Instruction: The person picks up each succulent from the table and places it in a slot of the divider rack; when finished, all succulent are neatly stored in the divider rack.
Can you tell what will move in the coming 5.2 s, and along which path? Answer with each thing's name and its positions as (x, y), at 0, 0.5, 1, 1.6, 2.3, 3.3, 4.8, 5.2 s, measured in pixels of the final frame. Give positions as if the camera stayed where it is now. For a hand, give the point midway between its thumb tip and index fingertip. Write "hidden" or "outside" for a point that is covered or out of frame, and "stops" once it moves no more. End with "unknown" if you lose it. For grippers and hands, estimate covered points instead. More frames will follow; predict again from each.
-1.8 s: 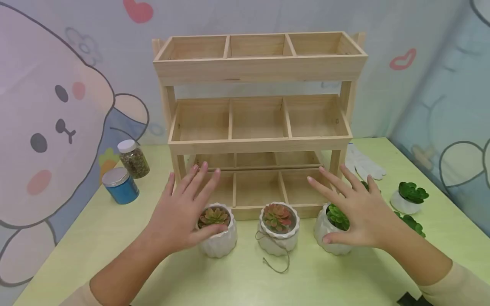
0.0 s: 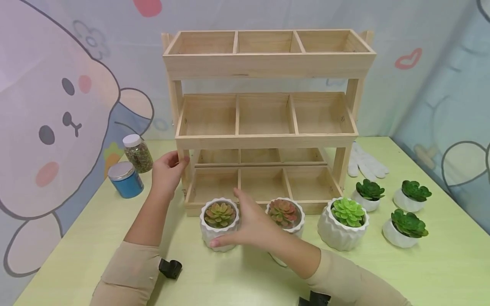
olive-green succulent in white scalloped pot: (220, 224) (219, 223) (220, 223) (220, 220) (198, 186) (208, 174) (210, 180) (213, 183)
right hand: (223, 209) (218, 214) (217, 211) (215, 208) (195, 174) (206, 165) (206, 173) (208, 205)

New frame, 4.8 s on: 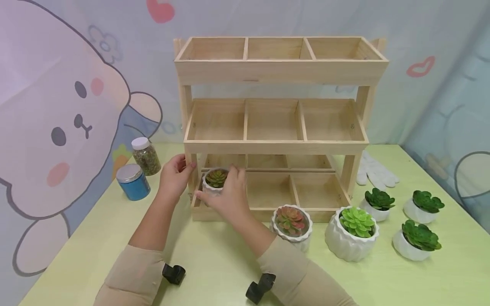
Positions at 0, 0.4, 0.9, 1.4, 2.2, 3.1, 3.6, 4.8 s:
reddish succulent in white pot with twine: (292, 228) (292, 228) (292, 228) (291, 230) (291, 225) (277, 182) (268, 181) (266, 186)
right hand: (213, 177) (215, 210) (265, 216) (282, 219) (281, 212) (271, 172) (263, 171) (262, 177)

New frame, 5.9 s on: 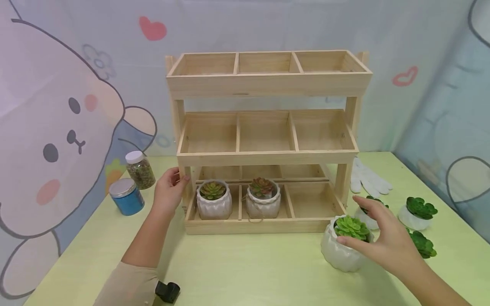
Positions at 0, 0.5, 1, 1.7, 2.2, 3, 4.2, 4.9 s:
lime-green succulent in white scalloped pot: (346, 241) (348, 242) (349, 242) (344, 216) (319, 190) (311, 193) stops
right hand: (338, 213) (342, 227) (341, 226) (336, 203) (314, 181) (305, 184) (306, 188) (344, 196)

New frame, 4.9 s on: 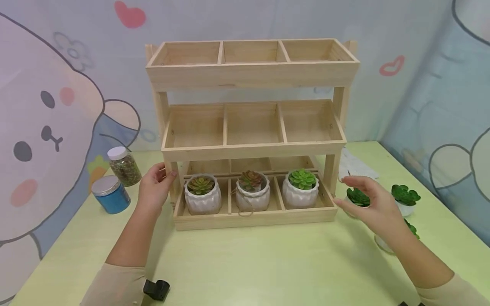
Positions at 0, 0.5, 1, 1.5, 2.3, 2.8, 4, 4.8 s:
dark green succulent in small white pot: (393, 237) (393, 237) (393, 237) (398, 232) (379, 223) (315, 231) (200, 188) (184, 118)
right hand: (332, 187) (374, 203) (384, 220) (382, 228) (366, 221) (313, 227) (202, 189) (187, 125)

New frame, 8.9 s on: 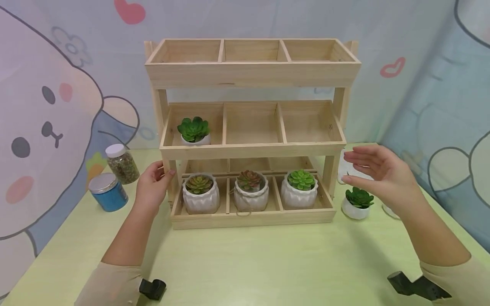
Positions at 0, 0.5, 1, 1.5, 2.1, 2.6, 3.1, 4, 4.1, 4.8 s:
dark green succulent in small white pot: (357, 203) (357, 203) (357, 203) (357, 202) (358, 201) (359, 198) (341, 195) (276, 177) (272, 168) (255, 120)
right hand: (339, 165) (356, 184) (354, 194) (350, 197) (349, 198) (349, 196) (333, 193) (274, 179) (271, 171) (252, 124)

